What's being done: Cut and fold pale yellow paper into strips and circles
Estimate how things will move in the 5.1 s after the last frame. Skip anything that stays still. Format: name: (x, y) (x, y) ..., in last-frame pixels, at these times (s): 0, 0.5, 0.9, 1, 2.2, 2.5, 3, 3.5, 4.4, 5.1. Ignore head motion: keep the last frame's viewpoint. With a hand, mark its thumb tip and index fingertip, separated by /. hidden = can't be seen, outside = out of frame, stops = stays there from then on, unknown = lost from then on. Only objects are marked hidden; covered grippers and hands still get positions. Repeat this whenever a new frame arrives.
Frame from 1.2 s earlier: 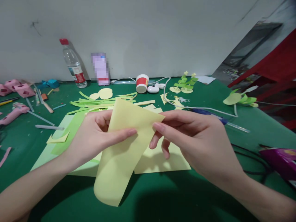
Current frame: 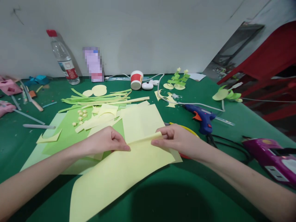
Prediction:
pale yellow paper sheet: (123, 173) (120, 182) (109, 179) (101, 176) (138, 160) (144, 160) (139, 133) (138, 167) stops
left hand: (131, 151)/(123, 155) (136, 159)/(128, 166) (125, 156)/(116, 163) (120, 154)/(111, 160) (121, 151)/(103, 152) (124, 150)/(109, 156) (116, 118)/(121, 120) (133, 138)/(125, 151) (130, 139)/(127, 147) (132, 141)/(125, 152)
right hand: (149, 145)/(159, 148) (137, 160)/(138, 167) (153, 155)/(157, 165) (162, 149)/(165, 157) (158, 147)/(175, 147) (152, 151)/(169, 143) (147, 134)/(146, 140) (140, 149)/(135, 136) (142, 155)/(135, 141) (141, 153)/(134, 141)

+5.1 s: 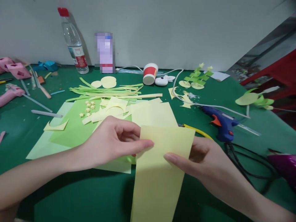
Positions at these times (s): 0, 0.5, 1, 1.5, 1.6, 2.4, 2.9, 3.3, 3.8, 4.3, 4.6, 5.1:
pale yellow paper sheet: (160, 176) (170, 166) (159, 178) (175, 194) (175, 187) (188, 192) (201, 196) (194, 185) (180, 182) (161, 172) (162, 173) (156, 169)
left hand: (152, 142)/(143, 153) (148, 132)/(138, 144) (142, 144)/(132, 155) (142, 171)/(140, 175) (144, 175)/(141, 183) (152, 163)/(154, 157) (145, 149)/(147, 152) (135, 138)/(136, 141) (151, 148)/(143, 157) (150, 124)/(139, 138) (152, 121)/(143, 132) (147, 108)/(134, 122)
right hand: (161, 156)/(151, 141) (172, 138)/(173, 143) (168, 140)/(174, 144) (160, 152)/(163, 150) (157, 153)/(159, 152) (156, 157)/(158, 166) (154, 150)/(153, 157) (160, 153)/(161, 158) (155, 154)/(157, 159) (149, 133)/(150, 135) (152, 129)/(151, 134) (156, 142)/(159, 148)

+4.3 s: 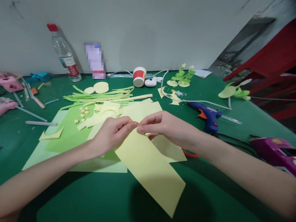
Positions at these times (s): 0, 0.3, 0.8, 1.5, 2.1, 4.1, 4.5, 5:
pale yellow paper sheet: (148, 165) (148, 165) (142, 161) (143, 150) (156, 152) (161, 156) (157, 152) (162, 149)
left hand: (137, 123)/(129, 137) (137, 121)/(132, 132) (131, 109)/(122, 123) (127, 116)/(117, 127) (136, 136)/(124, 142) (151, 214)/(153, 213) (138, 148)/(138, 137) (134, 147)/(136, 144)
right hand: (136, 132)/(137, 134) (137, 128)/(137, 132) (142, 138)/(145, 144) (144, 144)/(139, 137) (135, 131)/(135, 132) (148, 138)/(146, 145) (146, 144)/(144, 153) (146, 145)/(143, 151)

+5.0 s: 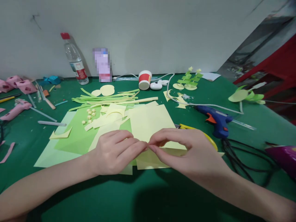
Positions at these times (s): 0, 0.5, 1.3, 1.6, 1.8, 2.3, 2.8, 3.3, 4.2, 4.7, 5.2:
pale yellow paper sheet: (169, 152) (176, 155) (149, 155) (134, 143) (148, 146) stops
pale yellow paper scraps: (177, 99) (177, 99) (177, 99) (177, 99) (177, 99) (178, 95) (183, 87) (170, 140) (151, 155) (155, 152) (154, 148)
left hand: (141, 148)/(143, 145) (140, 151)/(143, 149) (118, 132)/(115, 136) (111, 127)/(109, 131) (117, 132)/(119, 128) (140, 151)/(151, 145) (142, 151)/(152, 145) (158, 149)/(164, 162) (162, 166)/(155, 184) (162, 168)/(157, 183) (169, 171)/(164, 176)
right hand: (153, 146)/(150, 152) (154, 145)/(150, 151) (181, 151)/(185, 155) (186, 141)/(189, 146) (185, 121)/(181, 121) (166, 86)/(165, 85) (182, 67)/(184, 65) (175, 142)/(176, 144) (170, 181)/(154, 167) (174, 175)/(158, 159) (176, 172)/(154, 160)

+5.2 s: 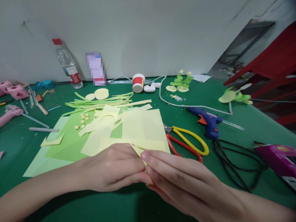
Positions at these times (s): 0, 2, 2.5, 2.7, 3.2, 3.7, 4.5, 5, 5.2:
pale yellow paper sheet: (133, 142) (133, 142) (133, 142) (133, 142) (133, 142) (133, 142) (131, 163) (143, 156) (147, 152)
pale yellow paper scraps: (141, 156) (141, 158) (151, 151) (155, 148) (165, 140) (172, 97) (174, 98) stops
left hand: (151, 182)/(149, 186) (153, 183)/(156, 193) outside/(186, 205) (164, 210)/(196, 190) (119, 144)/(142, 145) (121, 144)/(121, 138) (130, 141)/(133, 144) (124, 139)/(126, 143) (116, 138)/(116, 141)
right hand: (159, 182)/(140, 168) (170, 186)/(149, 187) unknown

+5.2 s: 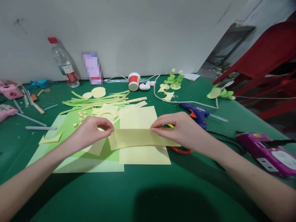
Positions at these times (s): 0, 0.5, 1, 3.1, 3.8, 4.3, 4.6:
pale yellow paper sheet: (142, 138) (150, 137) (145, 134) (111, 160) (129, 135) (119, 127) (120, 128)
left hand: (114, 131)/(115, 134) (119, 135)/(120, 139) (110, 126)/(111, 129) (93, 132)/(102, 129) (119, 135)/(115, 135) (108, 132)/(109, 127) (108, 135)/(111, 129)
right hand: (153, 129)/(150, 133) (130, 128)/(125, 125) (134, 128)/(132, 133) (155, 129)/(155, 131) (132, 133)/(125, 133) (138, 130)/(132, 128) (138, 130)/(132, 129)

